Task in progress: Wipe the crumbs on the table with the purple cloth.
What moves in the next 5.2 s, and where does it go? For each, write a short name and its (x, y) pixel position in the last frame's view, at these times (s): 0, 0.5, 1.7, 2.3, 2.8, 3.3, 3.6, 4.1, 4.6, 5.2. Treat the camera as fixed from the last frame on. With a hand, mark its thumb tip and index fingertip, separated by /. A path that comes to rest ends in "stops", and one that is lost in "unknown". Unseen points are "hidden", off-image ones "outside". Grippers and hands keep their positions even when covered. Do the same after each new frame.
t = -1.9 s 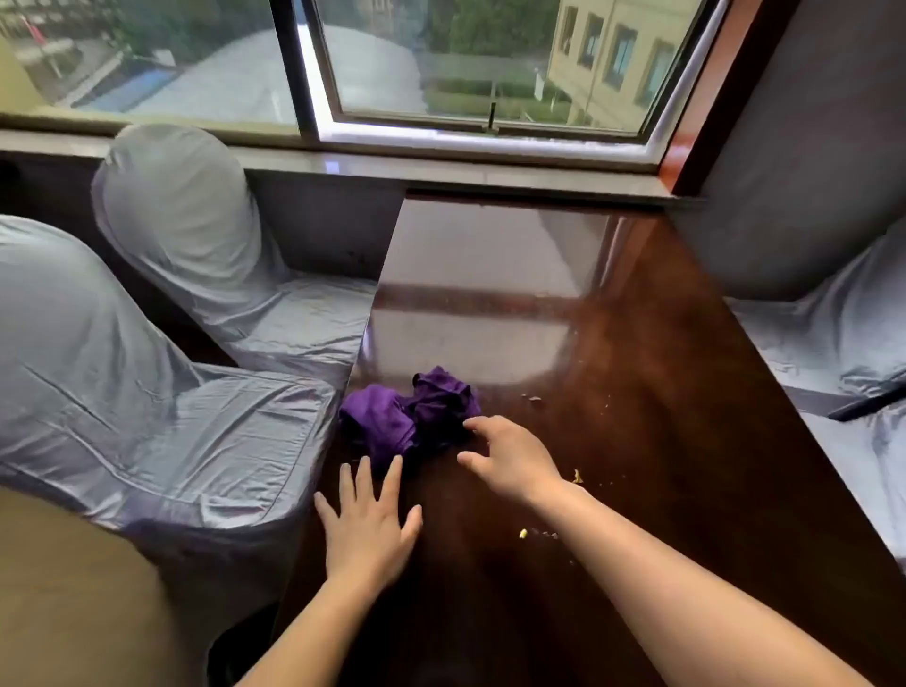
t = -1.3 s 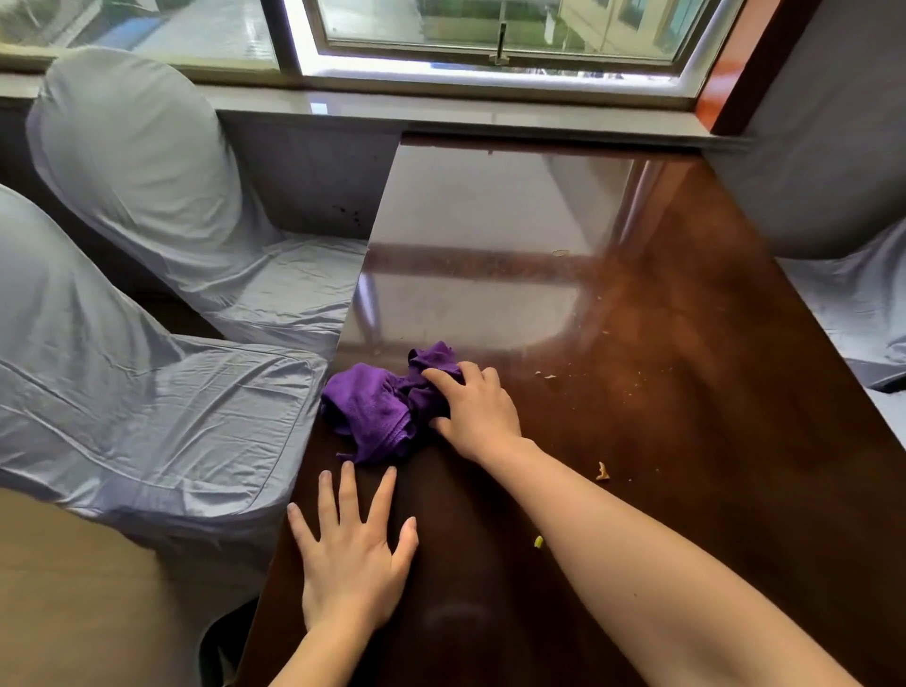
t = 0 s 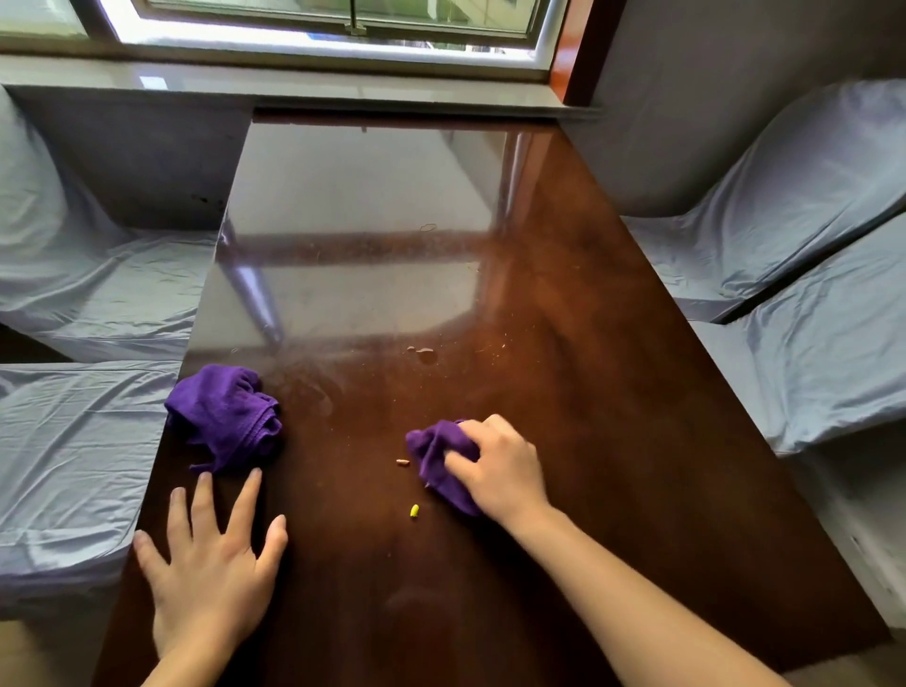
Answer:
dark purple cloth: (442, 459) (421, 426) (482, 459) (357, 536) (442, 448) (353, 495) (338, 467) (438, 543) (228, 674) (275, 663)
yellow and orange crumbs: (412, 490) (413, 503) (413, 503) (364, 582) (363, 595) (363, 595) (363, 595) (363, 595) (256, 660) (273, 661)
left hand: (278, 518)/(249, 473) (277, 522)/(249, 474) (276, 521)/(247, 474) (278, 522)/(249, 474) (266, 521)/(247, 476) (244, 528)/(243, 489) (235, 529)/(238, 497) (231, 530)/(238, 502) (172, 664)/(193, 593) outside/(150, 617)
right hand: (450, 446)/(454, 432) (412, 416)/(418, 408) (489, 444)/(488, 438) (364, 537)/(355, 510) (429, 484)/(431, 443) (368, 496)/(356, 463) (350, 496)/(334, 469) (445, 534)/(448, 509) (225, 677)/(248, 641) (264, 662)/(281, 640)

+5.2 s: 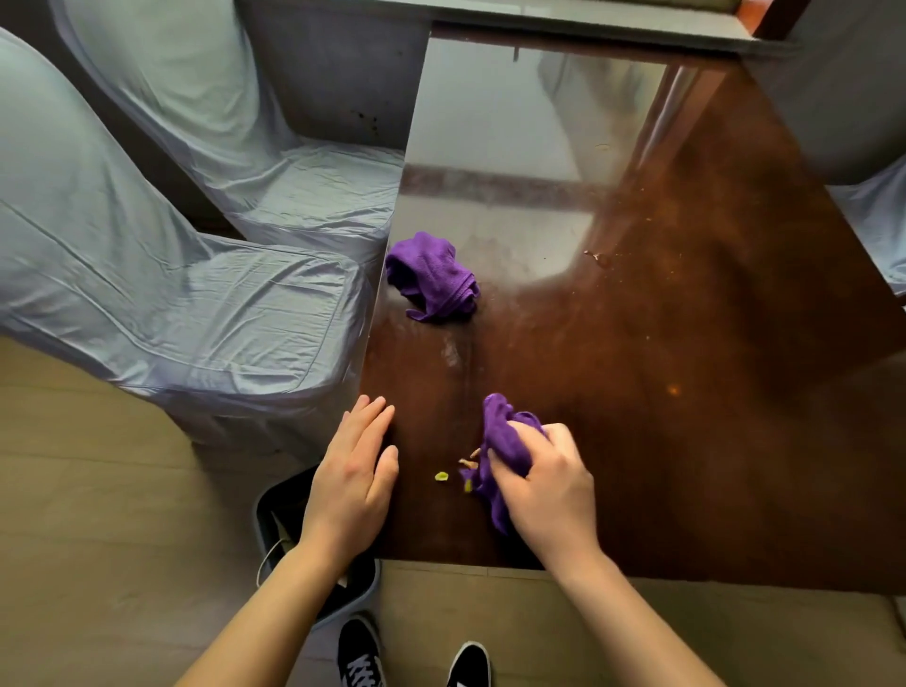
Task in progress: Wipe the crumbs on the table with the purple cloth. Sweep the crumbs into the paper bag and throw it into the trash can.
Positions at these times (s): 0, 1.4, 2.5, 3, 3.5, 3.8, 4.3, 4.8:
dark purple cloth: (504, 450) (446, 447) (392, 443) (393, 440) (396, 447) (431, 439) stops
yellow and orange crumbs: (460, 475) (416, 464) (376, 466) stops
brown paper bag: (287, 545) (287, 545) (308, 537) (321, 550) (285, 524) (271, 514) (282, 515) (299, 532)
left hand: (389, 442)/(391, 405) (291, 481)/(303, 454) (304, 566)/(290, 579) (303, 559)/(303, 584) (252, 536)/(244, 551) (233, 539)/(222, 553) (240, 527)/(234, 540) (271, 541)/(261, 516)
right hand: (485, 453)/(495, 444) (423, 454)/(437, 424) (364, 460)/(386, 421) (372, 457)/(387, 419) (373, 445)/(395, 418) (427, 423)/(437, 407) (424, 440)/(433, 412) (425, 441)/(436, 411)

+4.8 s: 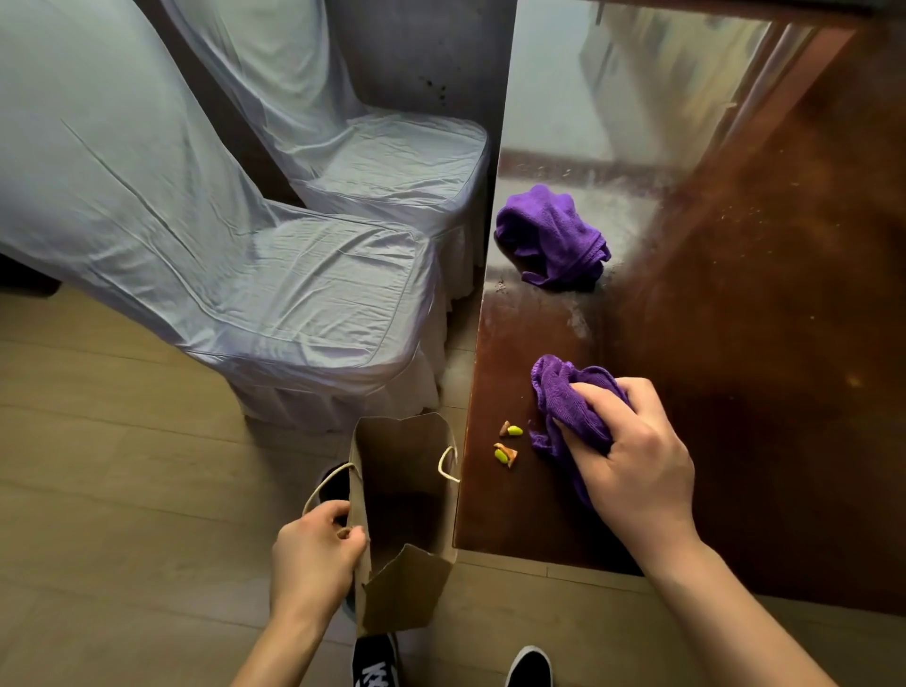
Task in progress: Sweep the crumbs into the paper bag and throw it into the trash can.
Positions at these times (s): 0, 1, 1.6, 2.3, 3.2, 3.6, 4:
dark purple cloth: (571, 414) (556, 423) (488, 500) (496, 472) (506, 451) (556, 432) (596, 431)
yellow and orange crumbs: (507, 443) (507, 443) (470, 472) (419, 511) (435, 482) (460, 477) (542, 471)
brown paper bag: (403, 517) (446, 540) (422, 545) (413, 536) (412, 518) (421, 514) (426, 511)
left hand: (365, 525)/(351, 496) (403, 537)/(409, 497) (385, 550)/(389, 506) (368, 545)/(374, 504) (378, 535)/(380, 494) (387, 524)/(390, 486) (399, 522)/(401, 484)
right hand: (561, 422)/(573, 388) (548, 454)/(544, 415) (482, 480)/(476, 454) (492, 455)/(490, 424) (530, 448)/(530, 418) (574, 448)/(578, 409) (586, 463)/(612, 413)

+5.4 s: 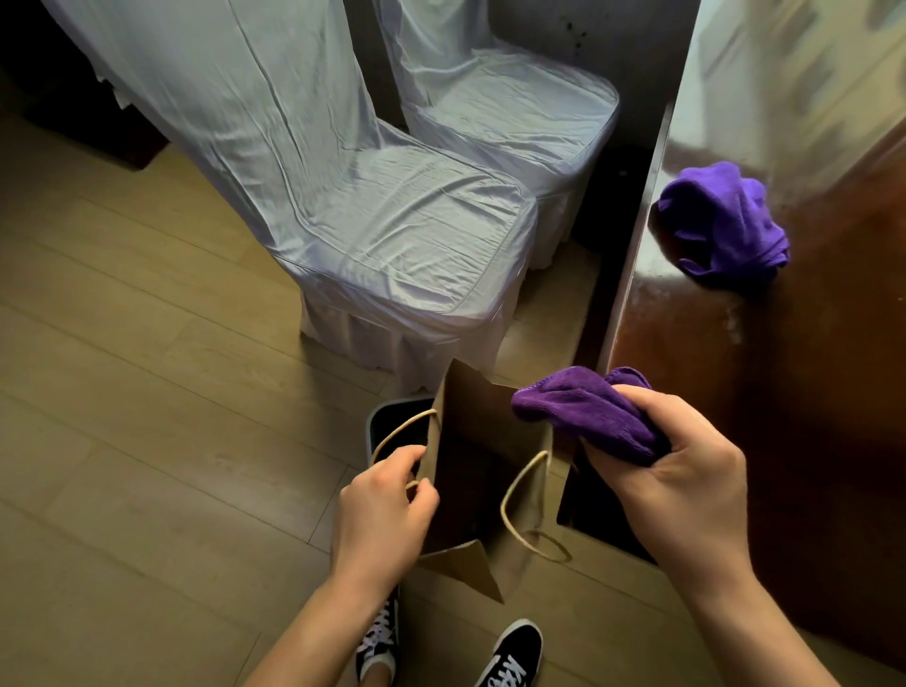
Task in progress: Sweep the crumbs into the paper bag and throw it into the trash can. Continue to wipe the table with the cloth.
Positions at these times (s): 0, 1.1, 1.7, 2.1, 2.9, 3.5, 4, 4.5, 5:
dark purple cloth: (592, 409) (548, 398) (552, 397) (686, 400) (873, 264) (862, 226) stops
bright purple cloth: (722, 224) (722, 224) (722, 224) (722, 224) (722, 224) (722, 224) (867, 256) outside outside
brown paper bag: (481, 475) (431, 461) (454, 488) (454, 488) hidden hidden hidden hidden hidden
left hand: (425, 474)/(428, 443) (388, 475)/(393, 464) (428, 466)/(423, 435) (529, 385)/(521, 342) (738, 332)/(712, 275) (750, 330)/(720, 272) (727, 327)/(681, 291) outside/(870, 345) outside/(876, 355)
right hand: (578, 437)/(597, 388) (536, 409)/(552, 380) (542, 407)/(553, 379) (675, 426)/(700, 385) (872, 269)/(898, 246) (765, 231)/(782, 165) (905, 295)/outside outside outside

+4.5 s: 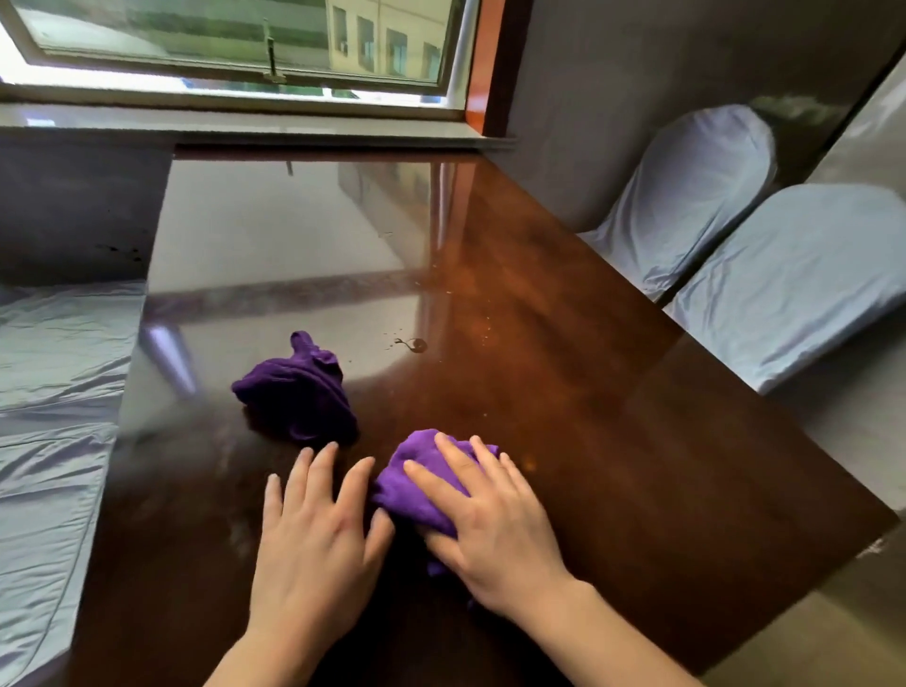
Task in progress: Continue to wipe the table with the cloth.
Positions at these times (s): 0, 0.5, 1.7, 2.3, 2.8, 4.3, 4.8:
bright purple cloth: (429, 482) (532, 404) (558, 317) (517, 356) (480, 323) (431, 315) (440, 324)
left hand: (387, 511)/(367, 460) (410, 503)/(384, 461) (425, 404)/(390, 367) (435, 368)/(378, 341) (425, 371)/(374, 346) (399, 374)/(364, 349) (357, 402)/(328, 372)
right hand: (422, 526)/(411, 458) (504, 438)/(500, 407) (548, 322)/(550, 303) (513, 372)/(495, 348) (462, 338)/(452, 314) (421, 315)/(414, 303) (432, 326)/(430, 310)

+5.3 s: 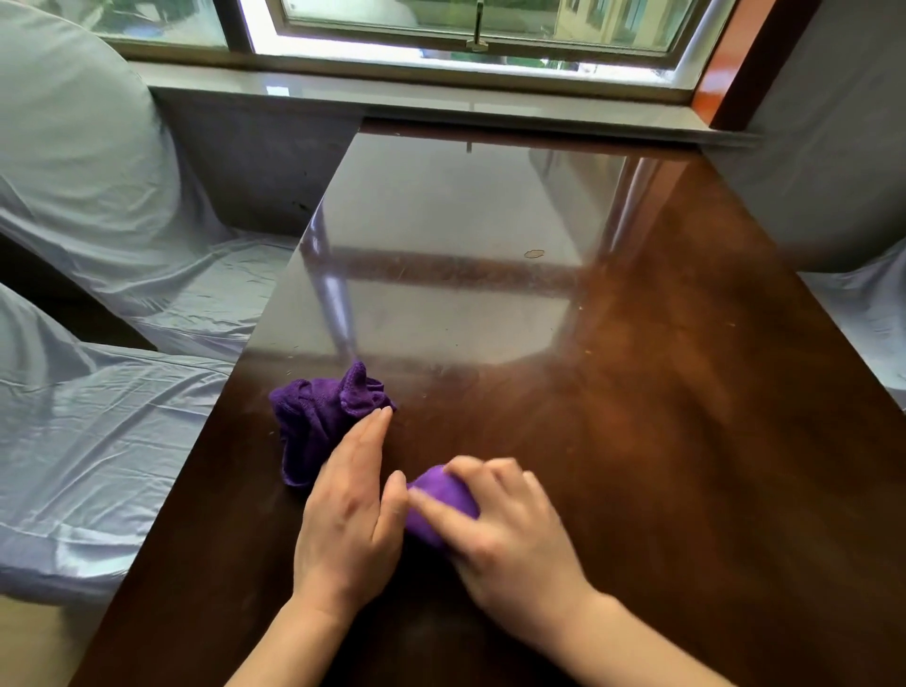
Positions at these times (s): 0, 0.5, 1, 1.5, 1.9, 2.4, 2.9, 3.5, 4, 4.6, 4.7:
bright purple cloth: (447, 504) (444, 420) (592, 369) (734, 540) (626, 491) (672, 492) (635, 388) (500, 385) (794, 471) (588, 518) (591, 436)
left hand: (399, 468)/(388, 407) (398, 467)/(384, 410) (435, 481)/(423, 421) (439, 504)/(432, 451) (547, 521)/(521, 454) (513, 519)/(493, 462) (509, 516)/(484, 452) (471, 489)/(445, 433) (478, 504)/(462, 465) (341, 625)/(325, 548) (300, 614)/(291, 536)
right hand: (444, 514)/(419, 464) (441, 442)/(420, 397) (579, 378)/(576, 345) (746, 564)/(735, 509) (611, 516)/(610, 464) (700, 438)/(691, 405) (560, 366)/(566, 347) (435, 385)/(435, 353) (729, 471)/(732, 437) (536, 516)/(520, 464) (526, 421)/(527, 384)

